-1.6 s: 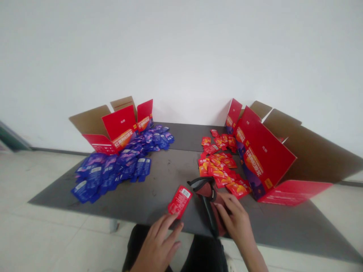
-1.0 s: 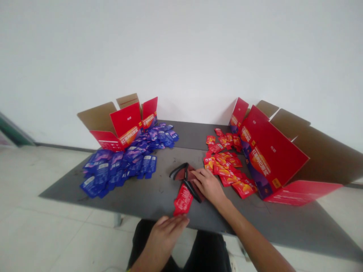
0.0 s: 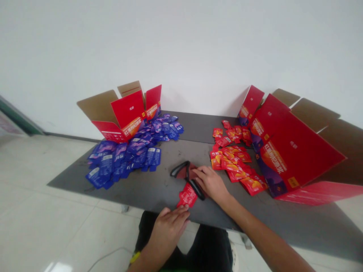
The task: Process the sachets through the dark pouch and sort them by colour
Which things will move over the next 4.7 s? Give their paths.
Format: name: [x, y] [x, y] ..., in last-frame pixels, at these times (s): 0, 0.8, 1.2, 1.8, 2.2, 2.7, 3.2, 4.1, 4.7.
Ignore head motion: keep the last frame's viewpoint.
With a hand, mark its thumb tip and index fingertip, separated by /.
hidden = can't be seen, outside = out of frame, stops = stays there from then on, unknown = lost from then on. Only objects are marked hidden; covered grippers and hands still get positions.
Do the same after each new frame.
dark red pouch with black trim: [189, 178] [176, 196] [185, 183] [176, 199] [183, 187] [185, 182] [189, 175] [182, 190] [204, 167]
red sachet with orange print: [188, 196] [194, 183] [184, 201] [194, 184] [181, 203] [183, 200] [187, 197] [183, 199] [192, 190]
left hand: [188, 220]/[192, 215] [186, 218]/[191, 216] [187, 218]/[191, 216] [187, 218]/[190, 217] [187, 218]/[190, 216] [187, 218]/[190, 216] [187, 217]/[191, 216] [187, 217]/[191, 215] [186, 212]/[187, 195]
right hand: [196, 179]/[191, 174] [189, 193]/[182, 185] [193, 186]/[187, 177] [189, 195]/[182, 186] [192, 189]/[187, 180] [193, 185]/[188, 176] [194, 179]/[190, 171] [189, 190]/[185, 182] [212, 169]/[210, 161]

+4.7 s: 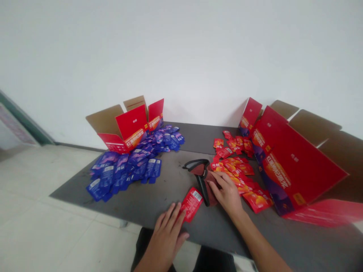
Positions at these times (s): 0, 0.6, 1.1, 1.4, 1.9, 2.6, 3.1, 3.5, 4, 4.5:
dark red pouch with black trim: [203, 180] [207, 179] [207, 180] [207, 181] [207, 181] [209, 180] [212, 177] [213, 177] [212, 179] [196, 198]
red sachet with orange print: [191, 205] [189, 206] [189, 207] [189, 206] [189, 205] [186, 200] [193, 208] [196, 206] [198, 219] [197, 220]
left hand: [184, 230]/[186, 210] [192, 239]/[197, 217] [194, 241]/[197, 226] [197, 244]/[197, 223] [191, 227]/[196, 222] [201, 224]/[203, 211] [186, 199]/[189, 197] [180, 202]/[177, 205] [182, 238]/[181, 225] [192, 253]/[201, 243]
right hand: [211, 182]/[209, 173] [214, 179]/[212, 171] [213, 179]/[211, 172] [212, 180]/[211, 172] [212, 180]/[210, 173] [215, 178]/[213, 171] [219, 176]/[217, 170] [220, 176]/[218, 169] [218, 178]/[215, 171] [205, 200]/[200, 192]

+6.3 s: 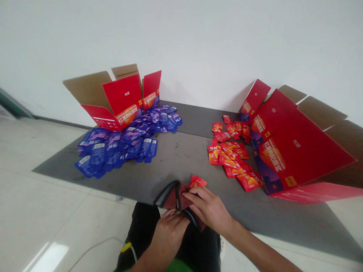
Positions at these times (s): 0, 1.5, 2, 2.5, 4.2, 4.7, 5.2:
dark red pouch with black trim: [180, 202] [211, 161] [217, 159] [213, 163] [184, 165] stops
red sachet with orange print: [197, 184] hidden hidden [197, 132] hidden hidden hidden
red sachet with orange print: [217, 127] [217, 127] [217, 127] [217, 127] [217, 127] [218, 127] [215, 120]
right hand: [191, 204]/[184, 195] [220, 164]/[218, 156] [222, 161]/[221, 153] [218, 164]/[216, 158] [188, 176]/[190, 171] unknown

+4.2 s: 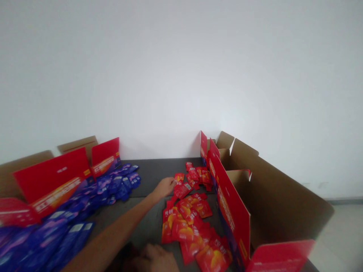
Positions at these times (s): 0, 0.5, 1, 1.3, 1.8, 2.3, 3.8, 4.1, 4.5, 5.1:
dark red pouch with black trim: [126, 258] [127, 259] [129, 259] [135, 262] [146, 251] [143, 254] outside outside outside [122, 257]
red sachet with orange print: [179, 178] [180, 178] [170, 173] [139, 198] outside outside outside outside outside outside
left hand: [179, 184]/[177, 183] [182, 179]/[179, 176] [173, 171]/[172, 172] [144, 197]/[144, 192] outside/[108, 270] outside outside outside outside outside

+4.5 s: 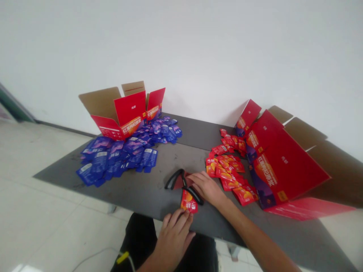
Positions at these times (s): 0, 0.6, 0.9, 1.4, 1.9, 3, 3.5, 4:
dark red pouch with black trim: [184, 184] [187, 174] [180, 204] [178, 205] [176, 204] [179, 200] [180, 204] [182, 204]
red sachet with orange print: [189, 202] [190, 197] [191, 188] stops
right hand: [192, 185]/[186, 179] [195, 177]/[189, 171] [192, 204]/[182, 197] [191, 206]/[183, 198] [190, 204]/[181, 196] [189, 202]/[183, 194] [191, 204]/[184, 197] [194, 205]/[187, 196]

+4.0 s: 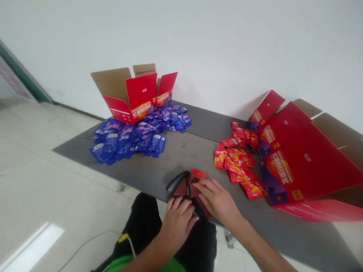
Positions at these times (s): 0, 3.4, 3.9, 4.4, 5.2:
dark red pouch with black trim: [188, 190] hidden hidden hidden [211, 160]
red sachet with barcode: [229, 143] [229, 143] [231, 143] [231, 132] [188, 184]
left hand: [195, 216]/[197, 208] [230, 147]/[228, 148] [229, 145]/[227, 141] [231, 134]/[226, 134] [190, 191]/[184, 182]

